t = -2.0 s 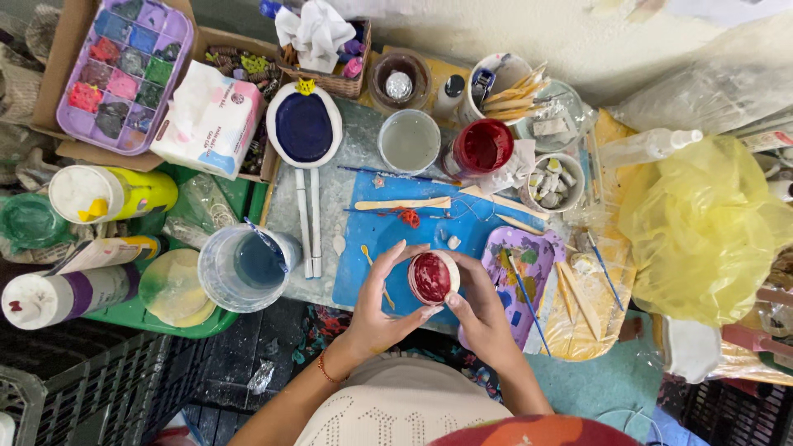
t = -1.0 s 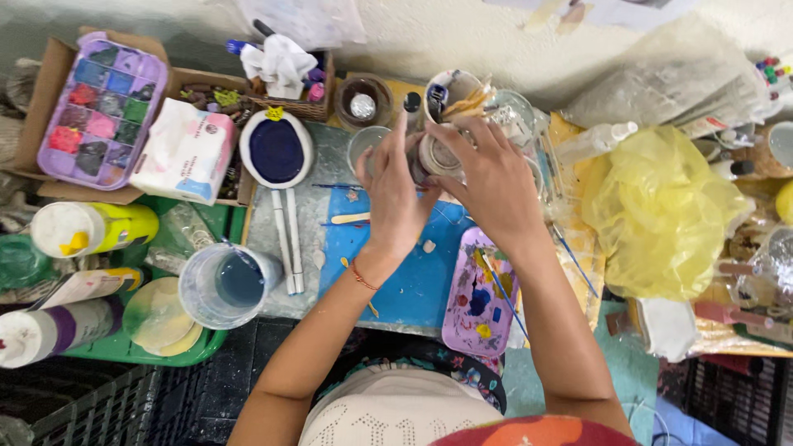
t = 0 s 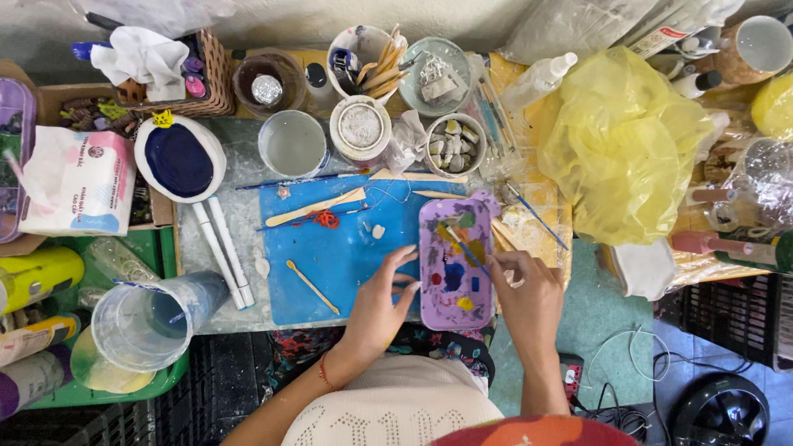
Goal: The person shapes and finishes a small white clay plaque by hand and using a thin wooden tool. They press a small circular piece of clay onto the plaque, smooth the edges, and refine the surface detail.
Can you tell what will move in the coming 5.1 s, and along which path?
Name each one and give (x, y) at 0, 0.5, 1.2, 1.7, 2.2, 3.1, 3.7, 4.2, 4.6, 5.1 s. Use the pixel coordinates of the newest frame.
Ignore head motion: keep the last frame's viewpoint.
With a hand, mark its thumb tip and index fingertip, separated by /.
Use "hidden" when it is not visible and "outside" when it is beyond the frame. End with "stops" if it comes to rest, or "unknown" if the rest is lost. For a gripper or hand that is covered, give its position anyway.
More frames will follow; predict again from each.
clear plastic cup of blue water: (151, 323) (151, 323) (151, 323) (151, 323) (151, 323) (151, 323) (151, 323) (151, 323) (158, 313) (148, 254)
blue paintbrush: (475, 256) (489, 246) (488, 260) stops
small white clay lump: (378, 232) (378, 232) (357, 273) (319, 306) (304, 327) outside outside hidden hidden hidden
small white clay lump: (261, 266) (261, 266) (261, 266) (260, 263) (175, 277) outside outside hidden hidden hidden
left hand: (418, 286)/(410, 248) (386, 243)/(369, 216) (344, 282)/(338, 256) (305, 327)/(287, 302) (278, 359)/(267, 330) outside outside (35, 424)/outside (187, 324)/(52, 317) (186, 253)/(49, 245)
right hand: (489, 262)/(497, 261) (508, 253)/(515, 251) (354, 288)/(346, 266) (238, 267)/(237, 257) (229, 272)/(230, 262) outside outside outside (307, 265)/(288, 241) (346, 260)/(332, 232)

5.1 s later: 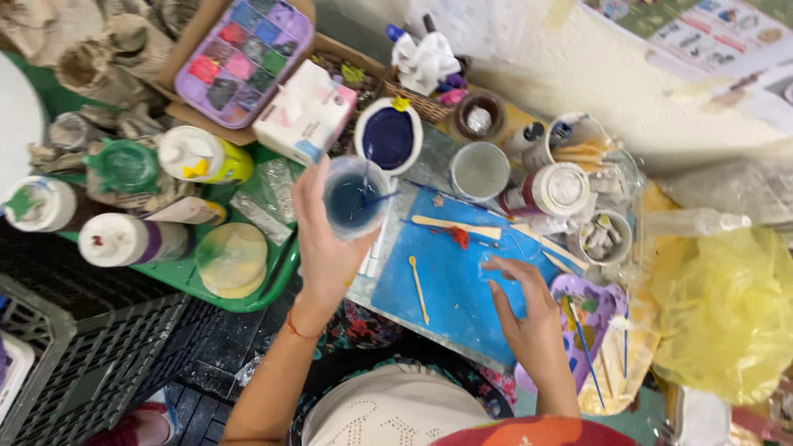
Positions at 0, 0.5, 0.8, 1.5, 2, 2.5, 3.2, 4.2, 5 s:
paint-stained purple palette tray: (576, 332) (576, 332) (576, 332) (576, 332) (576, 332) (576, 332) (576, 332) (576, 332) (591, 348)
tangled red string: (460, 237) (460, 237) (456, 240) (508, 284) (544, 322) (549, 303) (541, 240) (554, 249) (554, 249)
blue paintbrush: (585, 351) (585, 351) (585, 351) (585, 351) (585, 351) (585, 351) (585, 351) (585, 351) (626, 350)
left hand: (382, 213)/(324, 157) (385, 235)/(323, 208) (431, 286)/(419, 261) (507, 303)/(513, 286) (518, 322)/(523, 324) (520, 285)/(521, 274) (521, 293)/(528, 254) (530, 334)/(515, 325) (548, 337)/(529, 334)
right hand: (491, 286)/(497, 258) (475, 259)/(487, 239) (464, 243)/(471, 233) (532, 285)/(533, 277) (569, 326)/(572, 312) (541, 290)/(541, 281) (552, 264)/(566, 236) (652, 349)/(666, 349) (609, 372)/(620, 367)

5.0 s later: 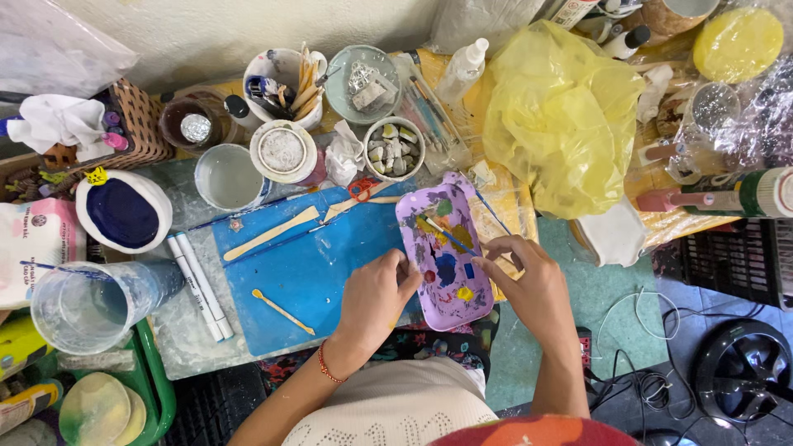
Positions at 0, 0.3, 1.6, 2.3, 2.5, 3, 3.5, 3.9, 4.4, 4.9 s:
paint-stained purple palette tray: (445, 256) (452, 262) (401, 286) (444, 291) (469, 276) (479, 244) (489, 241) stops
blue paintbrush: (460, 243) (466, 249) (503, 233) stops
bunch of wooden clay tools and a thin brush: hidden hidden (464, 235) (498, 237) (523, 240) (521, 221) (494, 230) (476, 241) (471, 243) (472, 257)
left hand: (417, 268)/(402, 277) (425, 277)/(407, 279) (373, 305)/(358, 303) (416, 304)/(402, 300) (443, 287)/(427, 293) (448, 246)/(432, 259) (447, 266)/(437, 266) (440, 274)/(431, 269) (442, 277)/(432, 273) (442, 281)/(433, 272)
right hand: (481, 261)/(492, 247) (492, 272)/(495, 257) (448, 258)/(500, 208) (500, 251)/(507, 242) (516, 261)/(529, 254) (514, 234)/(530, 227) (488, 243)/(505, 218) (468, 256)/(488, 225) (464, 260)/(488, 229) (571, 246)/(647, 208)

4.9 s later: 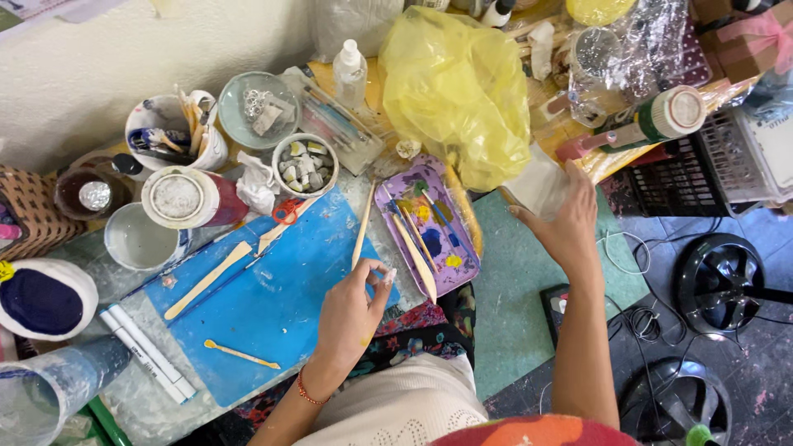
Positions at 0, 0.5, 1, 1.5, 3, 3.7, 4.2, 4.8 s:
white clay plaque: (540, 185) (550, 207) (333, 301) (263, 345) (328, 267) (301, 306) (271, 319) (271, 319)
left hand: (392, 278)/(382, 271) (394, 278)/(390, 264) (339, 303)/(345, 297) (252, 358)/(264, 349) (290, 336)/(278, 328) (262, 341)/(254, 336) (305, 338)/(312, 333) (321, 326)/(331, 317)
right hand: (513, 212)/(570, 161) (521, 239)/(582, 188) (359, 339)/(369, 255) (317, 319)/(307, 301) (371, 230)/(363, 231) (360, 271)/(356, 267) (315, 337)/(304, 309) (320, 328)/(315, 315)

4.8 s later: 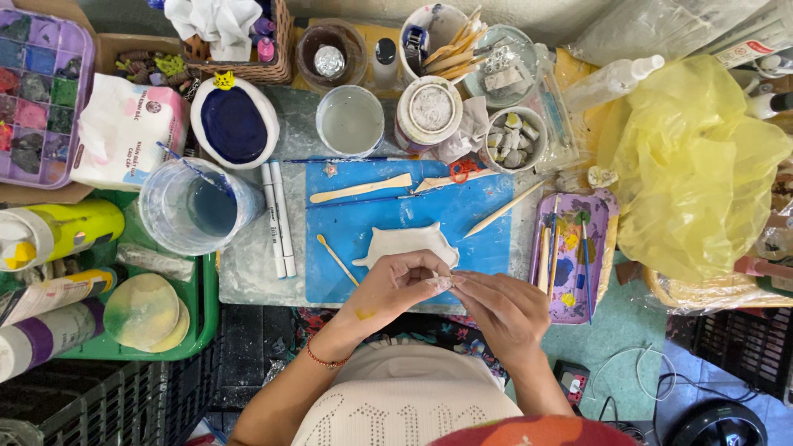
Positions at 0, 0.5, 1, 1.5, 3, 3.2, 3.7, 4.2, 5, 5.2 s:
white clay plaque: (409, 249) (409, 249) (409, 249) (409, 249) (409, 249) (409, 249) (408, 262) (415, 247) (418, 259) (417, 263)
left hand: (441, 285)/(449, 281) (445, 273)/(459, 260) (405, 272)/(416, 253) (353, 264)/(358, 245) (369, 265)/(360, 237) (374, 260)/(360, 227) (370, 253)/(363, 231) (396, 257)/(388, 226) (394, 261)/(387, 247) (403, 263)/(388, 252)
right hand: (450, 288)/(464, 276) (486, 259)/(499, 256) (525, 152)/(532, 147) (527, 144)/(533, 138) (533, 148)/(541, 146) (541, 149)/(539, 145) (446, 275)/(467, 238) (451, 262)/(473, 220) (462, 282)/(452, 246) (461, 278)/(449, 244)

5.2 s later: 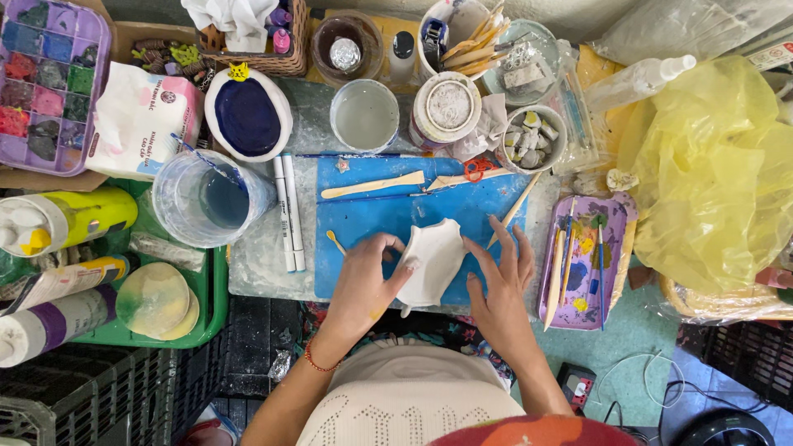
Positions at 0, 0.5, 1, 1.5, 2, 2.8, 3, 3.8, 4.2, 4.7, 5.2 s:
white clay plaque: (430, 263) (439, 263) (438, 262) (437, 266) (436, 269) (428, 264) (431, 268) (438, 316) (441, 291) (432, 262) (425, 257)
left hand: (415, 262)/(399, 250) (417, 267)/(416, 248) (419, 263)/(417, 246) (419, 257)/(419, 246) (419, 257)/(416, 252) (411, 282)/(381, 226) (418, 281)/(414, 247) (422, 340)/(419, 326) (414, 293)/(422, 285) (409, 270)/(402, 232) (390, 270)/(380, 228)
right hand: (473, 279)/(463, 244) (475, 277)/(483, 256) (467, 269)/(473, 256) (451, 268)/(464, 260) (446, 280)/(460, 261) (451, 257)/(468, 258) (441, 284)/(461, 258) (464, 310)/(461, 302) (460, 292)/(463, 281) (465, 248)/(469, 253) (477, 240)/(482, 255)

